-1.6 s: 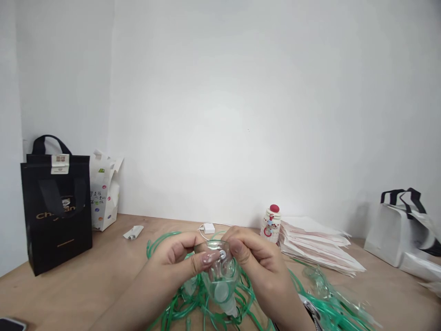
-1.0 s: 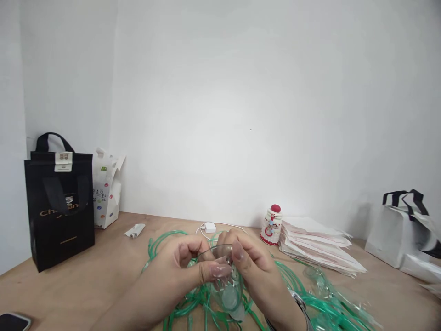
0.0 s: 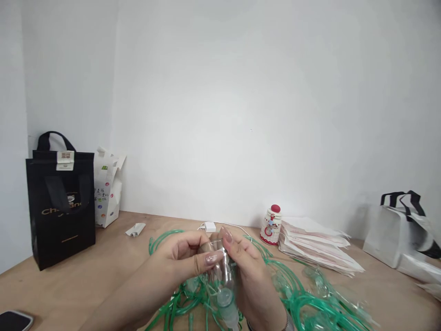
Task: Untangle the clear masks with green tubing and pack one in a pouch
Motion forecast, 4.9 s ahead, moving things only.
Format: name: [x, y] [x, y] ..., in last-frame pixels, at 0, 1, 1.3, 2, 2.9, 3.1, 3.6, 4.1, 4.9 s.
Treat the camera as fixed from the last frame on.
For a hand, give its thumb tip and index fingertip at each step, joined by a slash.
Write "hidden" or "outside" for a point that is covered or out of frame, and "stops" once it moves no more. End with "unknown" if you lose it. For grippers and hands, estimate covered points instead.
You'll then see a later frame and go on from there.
clear oxygen mask with metal nose clip: [221, 276] [220, 273] [218, 272] [220, 268] [235, 265] [236, 268] [234, 266] [232, 263] [195, 254]
left hand: [224, 250]/[217, 267] [227, 251]/[207, 267] [224, 242]/[207, 263] [221, 237]/[222, 257] [212, 223]/[235, 253] [224, 233]/[237, 257] [229, 248]/[228, 271] [218, 231]/[234, 256] [192, 214]/[197, 234]
right hand: [225, 232]/[220, 245] [230, 222]/[226, 255] [224, 229]/[220, 254] [219, 231]/[220, 249] [233, 227]/[235, 244] [234, 231]/[237, 251] [234, 225]/[232, 250] [229, 222]/[224, 245] [206, 255]/[213, 258]

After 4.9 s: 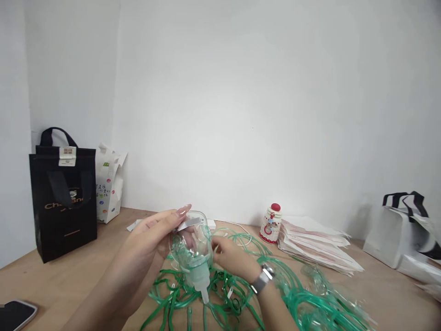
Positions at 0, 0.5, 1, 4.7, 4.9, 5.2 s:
clear oxygen mask with metal nose clip: [192, 247] [194, 235] [209, 252] [181, 238] [192, 244] [187, 238]
green elastic strap: hidden hidden [232, 226] [161, 267] [171, 273] [169, 266]
left hand: [191, 209]/[195, 228] [188, 209]/[195, 214] [205, 227]/[213, 234] [179, 208]/[189, 217] [189, 212]/[196, 227] [185, 207]/[191, 223]
right hand: [205, 251]/[212, 254] [205, 260]/[208, 265] [243, 212]/[245, 212] unknown

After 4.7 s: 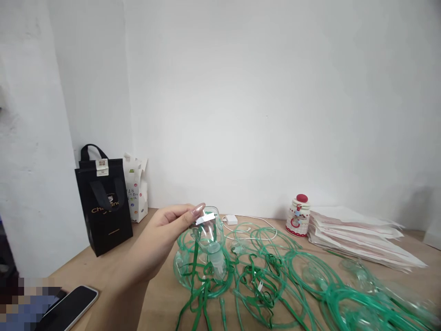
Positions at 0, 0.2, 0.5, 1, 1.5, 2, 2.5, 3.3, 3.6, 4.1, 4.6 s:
clear oxygen mask with metal nose clip: [209, 234] [220, 240] [215, 234] [203, 225] [210, 234] [222, 235] [244, 208] [228, 220] [233, 223] stops
green elastic strap: [195, 262] [205, 268] [201, 261] [243, 216] [253, 203] [269, 251] [266, 254] hidden hidden hidden hidden
left hand: [203, 207]/[214, 215] [214, 210]/[222, 224] [209, 205]/[216, 220] [199, 201]/[206, 212] [210, 207]/[213, 224] [217, 205]/[222, 217] [227, 208]/[242, 211] [228, 220]/[232, 216] [230, 226]/[242, 214] [231, 226]/[241, 221] [226, 224]/[238, 218]

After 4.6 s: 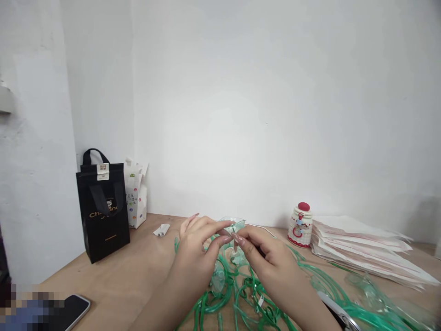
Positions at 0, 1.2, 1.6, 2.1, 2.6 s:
left hand: [224, 232]/[236, 226] [219, 233]/[233, 230] [218, 231]/[232, 228] [218, 232]/[233, 231] [219, 239]/[228, 220]
right hand: [239, 235]/[235, 250] [237, 235]/[233, 250] [239, 232]/[231, 241] [238, 230]/[234, 243] [237, 225]/[236, 236]

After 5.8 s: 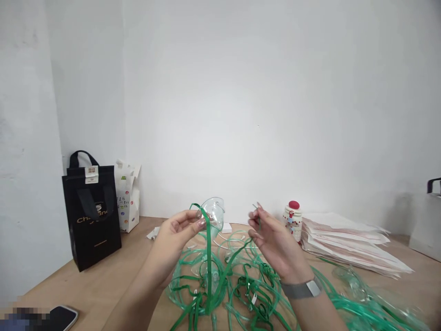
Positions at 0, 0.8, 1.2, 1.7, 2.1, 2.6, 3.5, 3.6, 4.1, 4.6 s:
clear oxygen mask with metal nose clip: [212, 216] [217, 263] [219, 270] [226, 270] [219, 232] stops
green elastic strap: [214, 280] [172, 303] [173, 319] hidden hidden hidden hidden hidden hidden hidden
left hand: [207, 217]/[208, 215] outside/[217, 237] outside/[222, 257] [207, 249]/[225, 257] [223, 236]/[220, 236] [217, 238]/[220, 238] [216, 241]/[224, 243] [216, 241]/[227, 245] stops
right hand: [256, 208]/[257, 210] [233, 247]/[237, 260] [230, 251]/[236, 268] [235, 241]/[238, 259] [244, 225]/[239, 234] [234, 236]/[225, 243] [234, 237]/[230, 250] [237, 239]/[237, 257] [241, 239]/[239, 253] [238, 237]/[236, 237]

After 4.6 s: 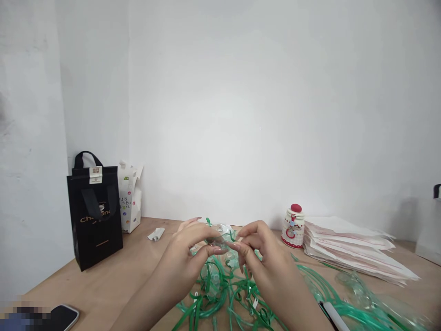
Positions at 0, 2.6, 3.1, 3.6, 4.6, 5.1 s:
clear oxygen mask with metal nose clip: [220, 237] hidden [204, 263] [217, 299] outside outside
green elastic strap: hidden hidden [216, 265] [226, 311] hidden hidden

